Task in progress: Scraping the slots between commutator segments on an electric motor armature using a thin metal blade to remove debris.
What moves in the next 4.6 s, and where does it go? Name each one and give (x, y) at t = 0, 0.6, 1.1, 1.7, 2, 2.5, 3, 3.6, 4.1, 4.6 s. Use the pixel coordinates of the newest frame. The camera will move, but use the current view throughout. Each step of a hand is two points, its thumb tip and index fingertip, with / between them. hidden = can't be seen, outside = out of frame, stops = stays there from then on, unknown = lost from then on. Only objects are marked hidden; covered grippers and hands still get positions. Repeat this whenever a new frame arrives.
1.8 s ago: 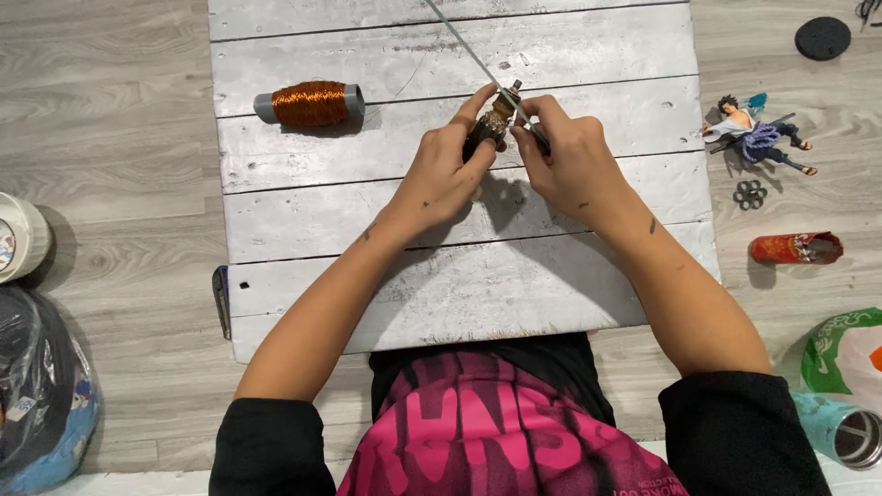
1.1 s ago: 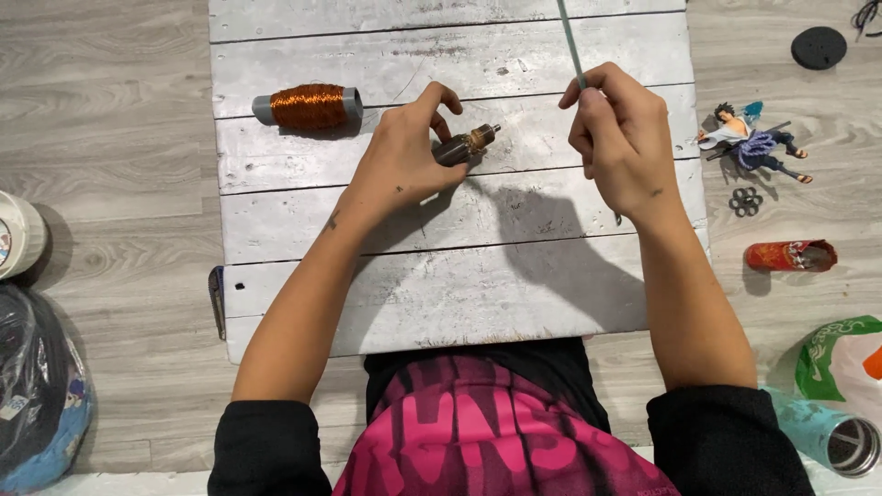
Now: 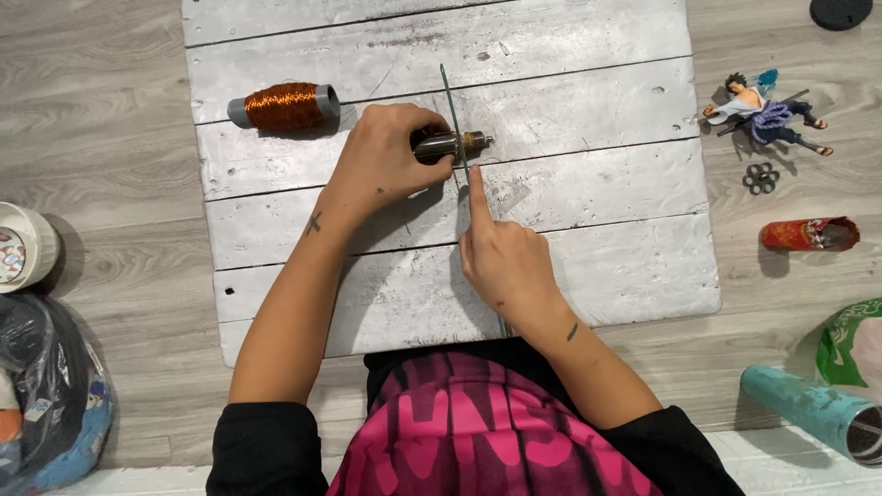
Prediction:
green hacksaw blade: (471, 200) (472, 208) (472, 197) (470, 175) (469, 174) (493, 220) (493, 147) (490, 185) (477, 191) (477, 184)
left hand: (459, 161)/(445, 133) (454, 159)/(438, 136) (450, 155)/(430, 142) (449, 153)/(437, 135) (447, 148)/(437, 130) (447, 148)/(433, 130) (449, 164)/(434, 140) stops
right hand: (477, 234)/(477, 168) (475, 244)/(477, 177) (469, 234)/(472, 169) (477, 197)/(469, 138) (479, 205)/(470, 143) (507, 248)/(490, 189) (502, 187)/(499, 122) (497, 218)/(497, 158) (492, 227)/(488, 168) (493, 226)/(480, 161)

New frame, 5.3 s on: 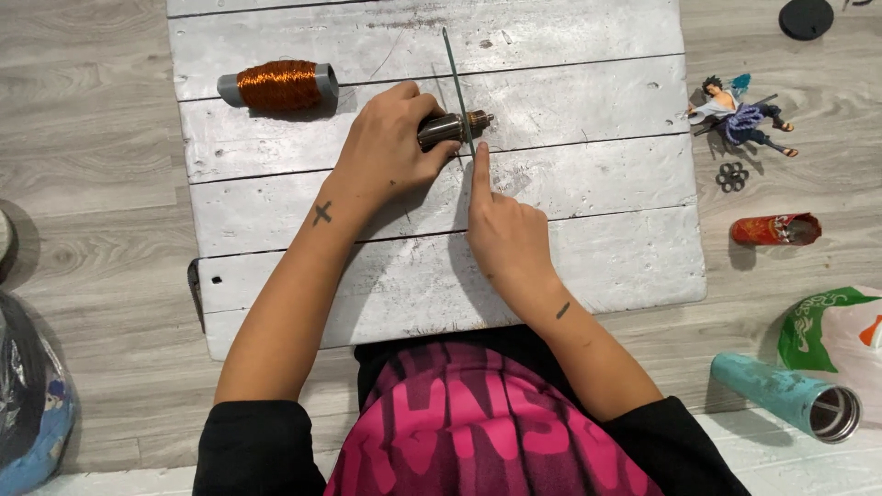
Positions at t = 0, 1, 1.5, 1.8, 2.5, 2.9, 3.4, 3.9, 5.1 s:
green hacksaw blade: (475, 165) (514, 133) (472, 156) (469, 147) (478, 175) (468, 143) (482, 188) (467, 149) (483, 195)
right hand: (494, 218)/(484, 147) (520, 173)/(527, 116) (482, 198)/(478, 134) (486, 198)/(477, 129) (501, 225)/(485, 156) (494, 191)/(473, 118) (489, 233)/(485, 165) (487, 203)/(475, 132) (499, 251)/(483, 186)

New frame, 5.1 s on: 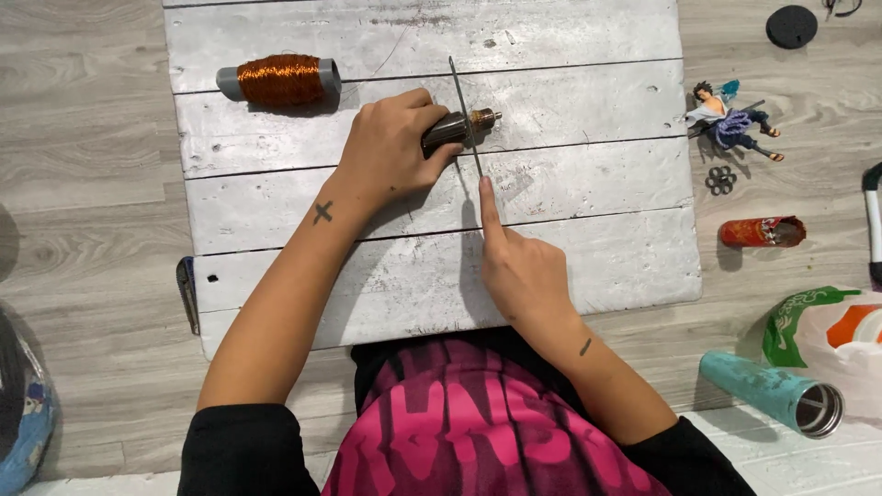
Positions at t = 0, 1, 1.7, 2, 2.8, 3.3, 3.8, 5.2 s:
electric motor armature: (451, 128) (451, 126) (450, 131) (448, 127) (450, 127) (447, 121) (444, 119) (438, 109)
green hacksaw blade: (487, 193) (482, 192) (482, 174) (479, 170) (486, 184) (489, 195) (487, 192) (468, 134)
left hand: (460, 145)/(443, 124) (460, 146)/(440, 125) (454, 151)/(447, 120) (454, 148)/(444, 118) (454, 147)/(446, 119) (450, 142)/(441, 113) (451, 138)/(442, 113) (450, 129)/(436, 109)
right hand: (502, 249)/(487, 184) (505, 250)/(483, 181) (502, 223)/(482, 154) (497, 213)/(478, 145) (506, 231)/(485, 162) (512, 241)/(487, 178) (512, 238)/(485, 175) (522, 194)/(464, 139)

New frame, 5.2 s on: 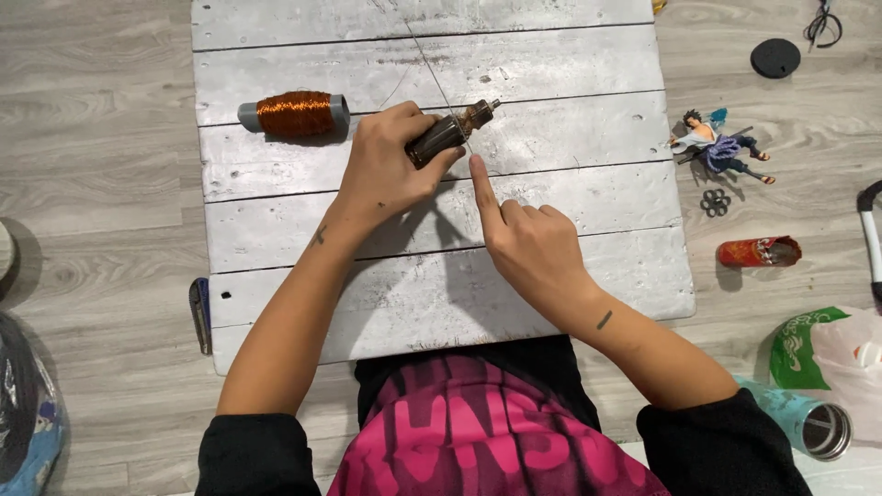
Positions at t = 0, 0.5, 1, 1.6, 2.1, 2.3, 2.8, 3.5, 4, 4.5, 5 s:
electric motor armature: (444, 135) (427, 126) (421, 124) (436, 137) (428, 130) (416, 121) (441, 140) (430, 145) (451, 218) (446, 154) (453, 147)
green hacksaw blade: (471, 157) (479, 191) (477, 189) (470, 168) (475, 181) (480, 186) (476, 168) (594, 226) (577, 234) (506, 212) (489, 208)
left hand: (455, 153)/(443, 135) (439, 143)/(429, 126) (436, 141)/(424, 123) (452, 154)/(439, 137) (442, 155)/(428, 136) (429, 140)/(415, 120) (451, 160)/(441, 136) (448, 168)/(438, 140) (465, 241)/(454, 216) (446, 176)/(445, 144) (457, 165)/(453, 135)
right hand: (522, 212)/(468, 162) (523, 242)/(473, 190) (520, 236)/(469, 183) (523, 225)/(471, 173) (520, 227)/(470, 177) (525, 231)/(475, 183) (519, 221)/(473, 166) (601, 271)/(601, 220) (581, 281)/(584, 218) (523, 256)/(510, 190) (493, 246)/(492, 179)

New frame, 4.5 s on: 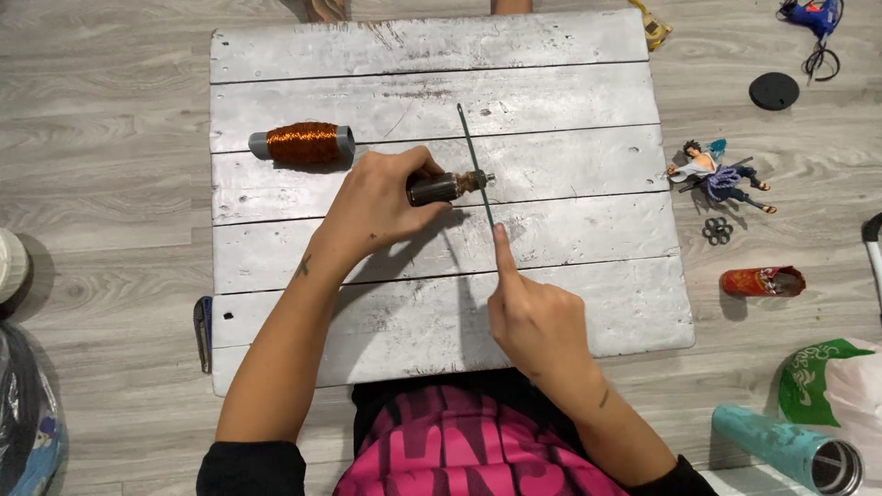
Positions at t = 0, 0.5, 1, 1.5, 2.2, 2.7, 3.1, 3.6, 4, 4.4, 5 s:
electric motor armature: (440, 187) (448, 179) (447, 177) (448, 175) (447, 170) stops
green hacksaw blade: (496, 244) (481, 238) (478, 237) (478, 224) (473, 201) (475, 213) (493, 263) (473, 192) (471, 188) (484, 228) (478, 205)
left hand: (439, 207)/(439, 178) (452, 197)/(448, 169) (453, 193)/(447, 164) (451, 188)/(448, 163) (451, 186)/(435, 162) (449, 186)/(437, 161) (450, 184)/(437, 161) (449, 185)/(437, 165) (450, 186)/(436, 164) (449, 180)/(429, 171) (450, 177)/(431, 170)
right hand: (513, 286)/(499, 223) (485, 275)/(484, 211) (484, 269)/(479, 206) (487, 255)/(478, 198) (485, 234)/(474, 178) (492, 255)/(480, 197) (506, 302)/(490, 241) (481, 219)/(467, 161) (474, 198)/(463, 150) (501, 259)/(474, 195) (493, 232)/(466, 170)

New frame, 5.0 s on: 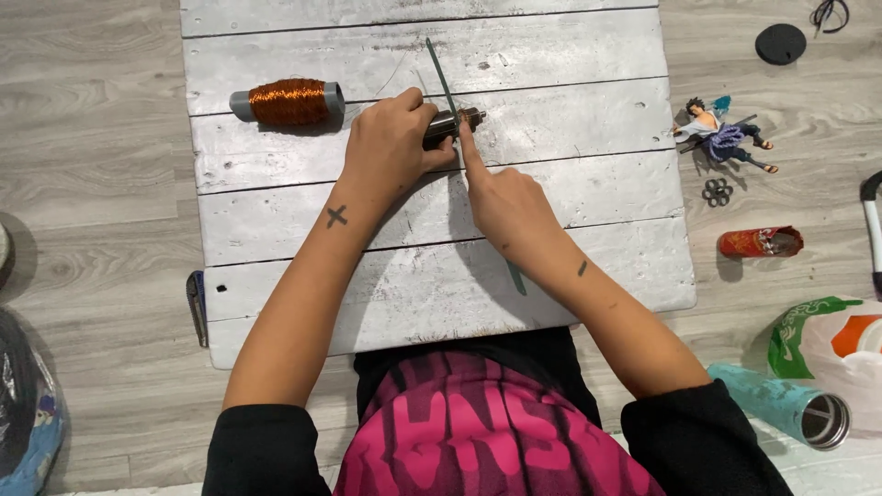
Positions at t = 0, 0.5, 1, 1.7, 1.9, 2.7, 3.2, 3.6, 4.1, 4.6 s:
green hacksaw blade: (474, 165) (470, 155) (491, 204) (498, 218) (502, 230) (495, 211) (550, 228) (496, 216) (483, 210) (484, 221)
left hand: (444, 136)/(424, 128) (445, 134)/(422, 131) (446, 135)/(422, 126) (448, 135)/(423, 124) (447, 135)/(423, 126) (448, 134)/(424, 124) (452, 146)/(432, 118) (457, 148)/(439, 120) (453, 147)/(435, 124) (450, 148)/(435, 127)
right hand: (490, 193)/(461, 127) (489, 178)/(458, 115) (518, 240)/(481, 172) (520, 247)/(486, 182) (528, 262)/(492, 195) (519, 243)/(481, 175) (556, 239)/(544, 181) (507, 241)/(492, 173) (495, 237)/(480, 171) (484, 247)/(480, 182)

